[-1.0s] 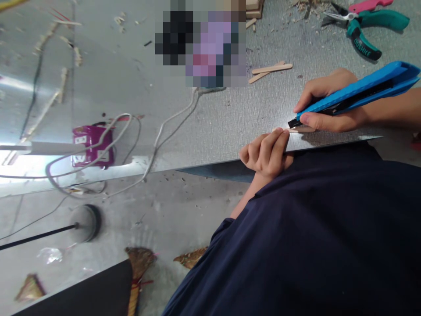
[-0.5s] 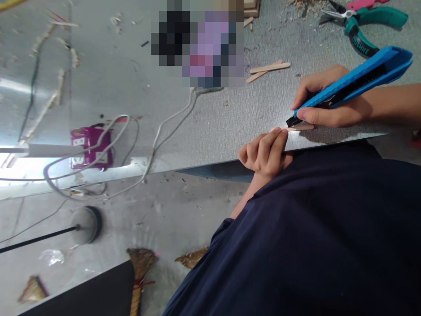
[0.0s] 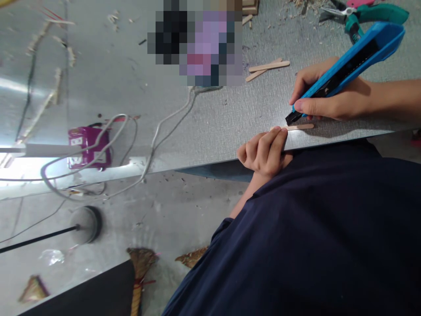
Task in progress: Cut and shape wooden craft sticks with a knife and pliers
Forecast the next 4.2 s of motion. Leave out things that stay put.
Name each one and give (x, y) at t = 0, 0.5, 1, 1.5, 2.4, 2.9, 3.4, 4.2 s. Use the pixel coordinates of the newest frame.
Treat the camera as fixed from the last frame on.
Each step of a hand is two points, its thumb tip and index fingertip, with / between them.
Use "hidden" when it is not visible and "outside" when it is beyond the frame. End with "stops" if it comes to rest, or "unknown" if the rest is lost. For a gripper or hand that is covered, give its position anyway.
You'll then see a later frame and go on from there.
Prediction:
blue utility knife: (347, 69) (347, 71) (347, 73) (347, 73) (351, 87) (350, 87) (348, 106) (354, 103)
right hand: (292, 110)/(297, 110) (291, 111)/(294, 112) (292, 114)/(291, 109) (294, 112)/(294, 111) (296, 122)/(296, 121) (295, 121)/(296, 120) (300, 130)/(296, 122) (299, 125)/(295, 118)

